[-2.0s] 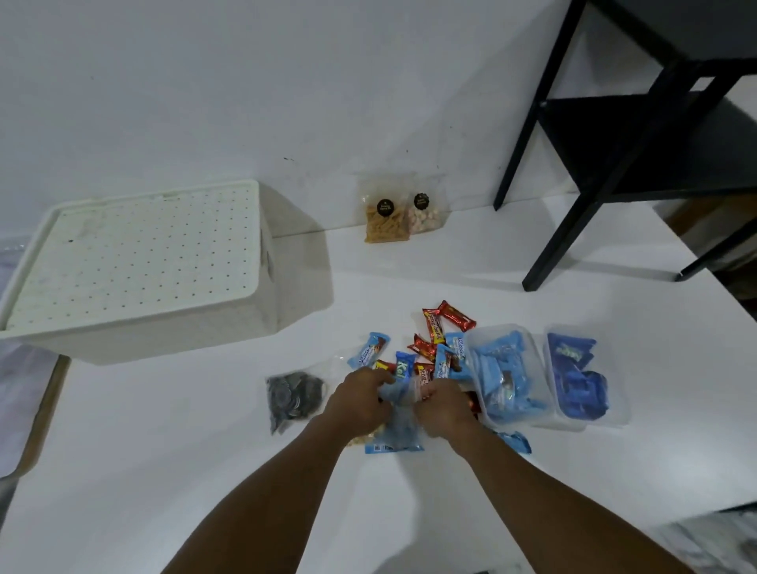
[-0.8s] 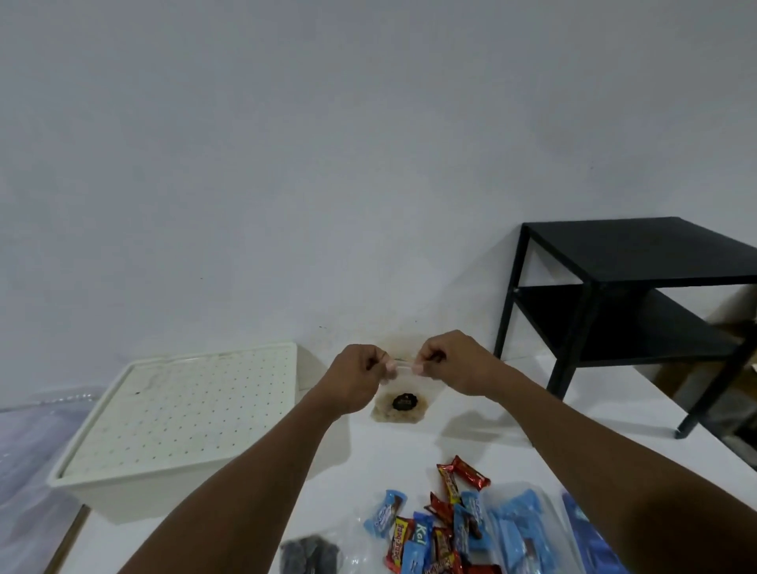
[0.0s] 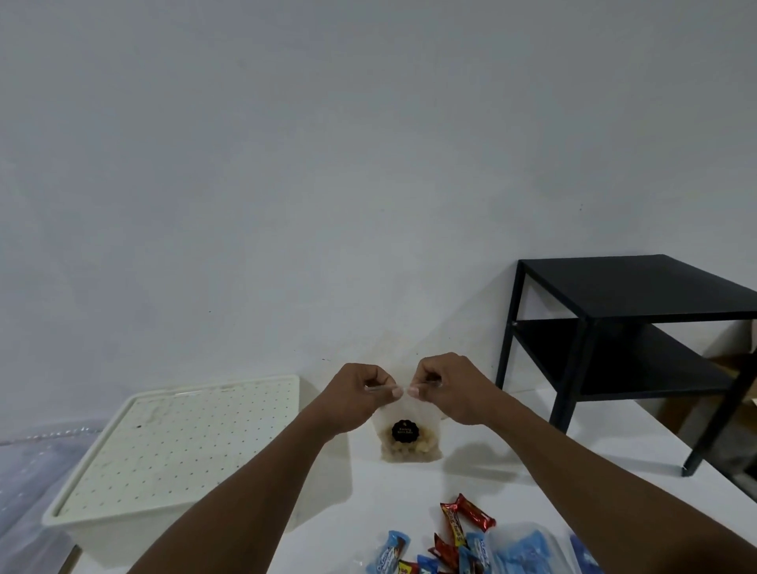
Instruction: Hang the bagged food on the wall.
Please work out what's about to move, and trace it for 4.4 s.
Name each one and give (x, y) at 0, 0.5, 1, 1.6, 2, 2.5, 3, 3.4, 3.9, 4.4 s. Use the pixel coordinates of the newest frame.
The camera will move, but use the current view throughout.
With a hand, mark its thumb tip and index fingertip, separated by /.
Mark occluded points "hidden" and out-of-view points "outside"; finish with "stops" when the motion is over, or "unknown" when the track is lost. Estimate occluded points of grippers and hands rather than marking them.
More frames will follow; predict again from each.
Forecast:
left hand: (402, 388)/(393, 395) (405, 391)/(396, 396) (407, 386)/(401, 392) (392, 379)/(383, 388) (389, 371)/(386, 379) (395, 378)/(391, 383) (399, 379)/(394, 389) (407, 384)/(397, 394) (408, 374)/(411, 399) (411, 392)/(414, 403)
right hand: (410, 387)/(419, 393) (417, 388)/(425, 393) (426, 378)/(430, 387) (427, 368)/(428, 382) (416, 365)/(418, 377) (408, 368)/(413, 381) (409, 377)/(412, 381) (419, 377)/(422, 389) (418, 376)/(415, 383) (419, 371)/(418, 384)

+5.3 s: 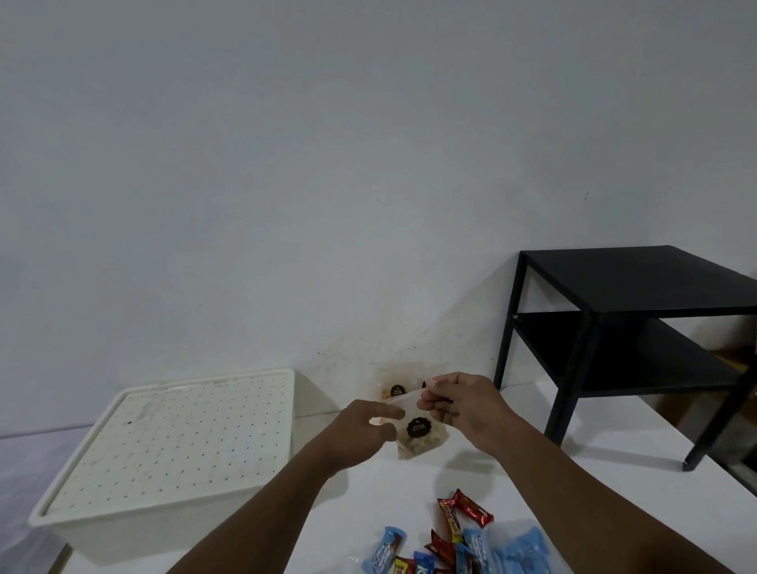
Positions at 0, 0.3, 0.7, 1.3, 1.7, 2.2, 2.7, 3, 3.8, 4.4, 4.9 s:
clear bag of pale yellow nuts: (415, 424) (406, 434) (411, 424) (428, 390) (424, 390) (433, 413) stops
clear bag of dark snacks: hidden outside outside outside outside outside outside outside (385, 446) (397, 428) (391, 416)
left hand: (395, 430)/(409, 413) (389, 433)/(398, 422) (397, 421)/(401, 413) (418, 392)/(418, 385) (405, 395)/(406, 386) (371, 534)/(369, 518) outside outside/(332, 554) (364, 400)/(355, 405) (378, 378)/(372, 384) (374, 373)/(367, 381)
right hand: (428, 386)/(427, 386) (434, 402)/(440, 399) (429, 418)/(420, 406) (441, 387)/(435, 378) (437, 394)/(432, 388) (399, 528)/(392, 532) outside outside (422, 402)/(410, 390) (428, 376)/(420, 370) (421, 370)/(424, 377)

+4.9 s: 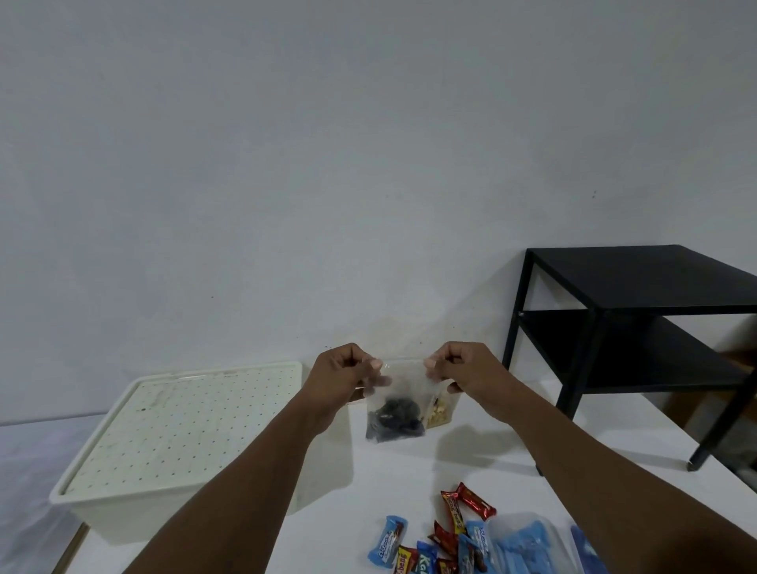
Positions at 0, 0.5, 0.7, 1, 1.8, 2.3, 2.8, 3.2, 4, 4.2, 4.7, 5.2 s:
clear bag of dark snacks: (397, 406) (399, 407) (399, 405) (402, 416) (396, 414) (390, 421) (392, 420) (397, 417) (397, 425) (407, 418) (422, 420) (419, 416)
left hand: (381, 363)/(374, 370) (379, 356)/(378, 365) (378, 355)/(378, 367) (374, 355)/(375, 365) (386, 362)/(382, 369) (390, 360)/(386, 367) (384, 357)/(381, 364) (393, 362)/(388, 371) (400, 362)/(392, 375) (399, 366)/(393, 374) (407, 363)/(410, 390) (420, 375)/(415, 392)
right hand: (427, 361)/(430, 368) (431, 351)/(431, 361) (433, 350)/(432, 361) (432, 349)/(430, 361) (410, 354)/(411, 367) (400, 360)/(403, 368) (401, 361)/(405, 365) (403, 362)/(409, 371) (424, 363)/(423, 373) (432, 365)/(435, 373) (436, 356)/(432, 361) (434, 359)/(431, 353)

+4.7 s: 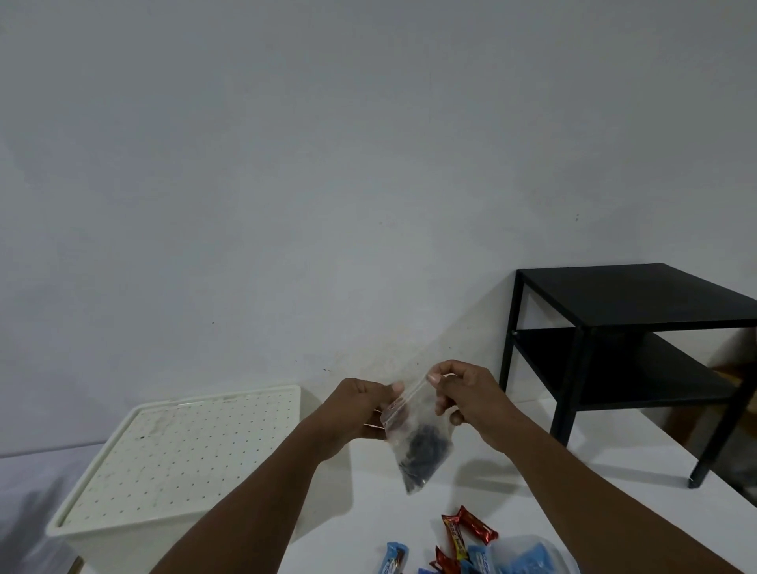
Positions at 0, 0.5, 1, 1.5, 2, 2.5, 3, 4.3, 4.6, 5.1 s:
clear bag of dark snacks: (419, 440) (414, 436) (426, 435) (411, 459) (402, 472) (395, 434) (399, 423) (392, 423) stops
left hand: (403, 384)/(406, 410) (415, 395)/(411, 412) (403, 393)/(404, 403) (388, 444)/(398, 437) (382, 451)/(386, 446) (381, 415)/(383, 408) (387, 417)/(383, 398) (346, 493)/(329, 458) (302, 515)/(284, 478) (210, 487)/(202, 463)
right hand: (430, 376)/(427, 381) (428, 379)/(425, 373) (442, 380)/(442, 374) (432, 405)/(441, 387) (423, 446)/(412, 435) (410, 411)/(403, 406) (417, 405)/(413, 397) (382, 464)/(372, 447) (345, 477)/(336, 458) (273, 450)/(272, 434)

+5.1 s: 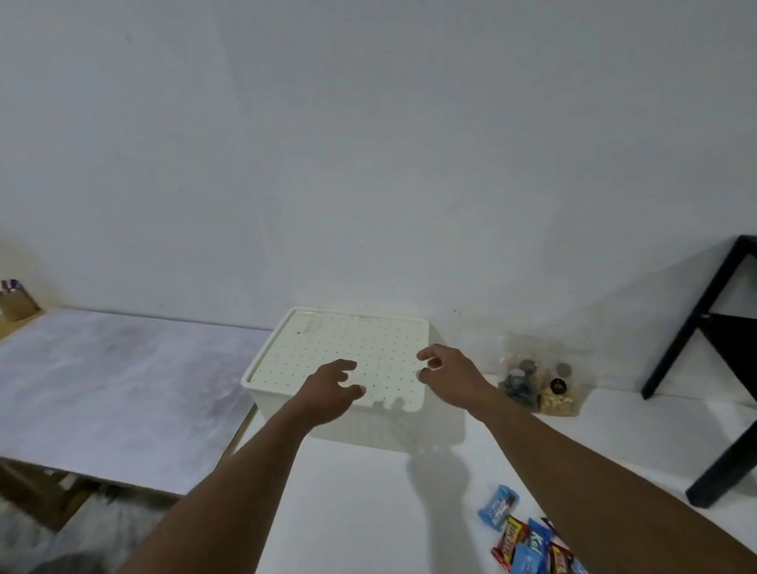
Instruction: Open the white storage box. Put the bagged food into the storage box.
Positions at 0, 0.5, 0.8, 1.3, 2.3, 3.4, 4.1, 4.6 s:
white perforated box lid: (344, 355) (344, 355) (345, 357) (348, 359) (366, 385) (365, 567) outside outside
left hand: (366, 388)/(357, 366) (317, 389)/(303, 369) (310, 386)/(284, 356) (302, 371)/(278, 351) (301, 431)/(268, 398) outside (447, 441)/(440, 420) (522, 399)/(515, 376)
right hand: (420, 372)/(418, 358) (389, 390)/(402, 374) (384, 380)/(405, 364) (384, 371)/(408, 358) (417, 426)/(440, 404) outside (510, 447)/(518, 442) (587, 401)/(585, 391)

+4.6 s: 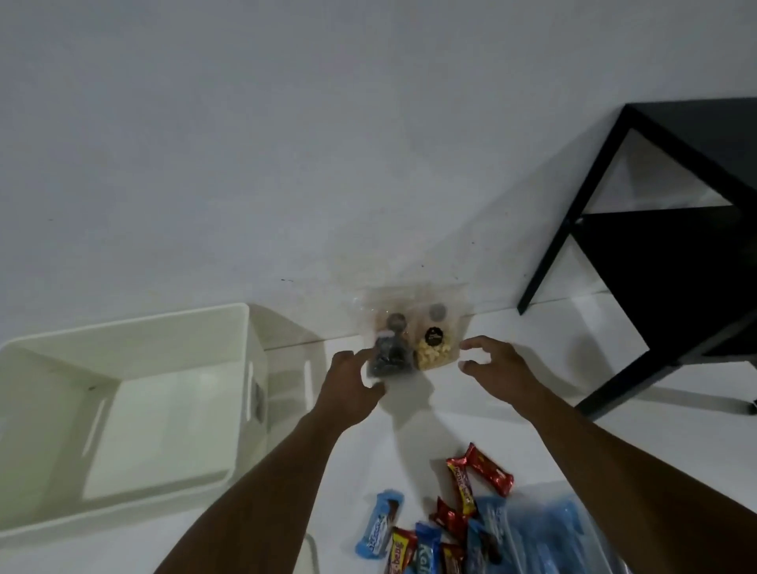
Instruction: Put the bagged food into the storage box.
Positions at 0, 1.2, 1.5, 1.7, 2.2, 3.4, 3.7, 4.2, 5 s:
clear bag of pale yellow nuts: (434, 340) (426, 345) (430, 346) (429, 348) (429, 357) (201, 352) (217, 353) (231, 353) (231, 353)
clear bag of dark snacks: (392, 348) (392, 356) (394, 351) (391, 355) (390, 360) (156, 373) (188, 368) (181, 365) (188, 365)
left hand: (387, 386)/(376, 352) (407, 375)/(405, 353) (396, 350)/(381, 314) (391, 369)/(381, 350) (377, 369)/(379, 356) (117, 396)/(119, 362) (153, 388)/(160, 355) (153, 394)/(162, 363) (367, 356)/(366, 339)
right hand: (462, 364)/(459, 349) (439, 353)/(438, 339) (437, 350)/(438, 339) (435, 351)/(435, 340) (446, 353)/(428, 340) (214, 337)/(190, 337) (217, 346)/(207, 341) (205, 344)/(219, 321) (440, 346)/(433, 335)

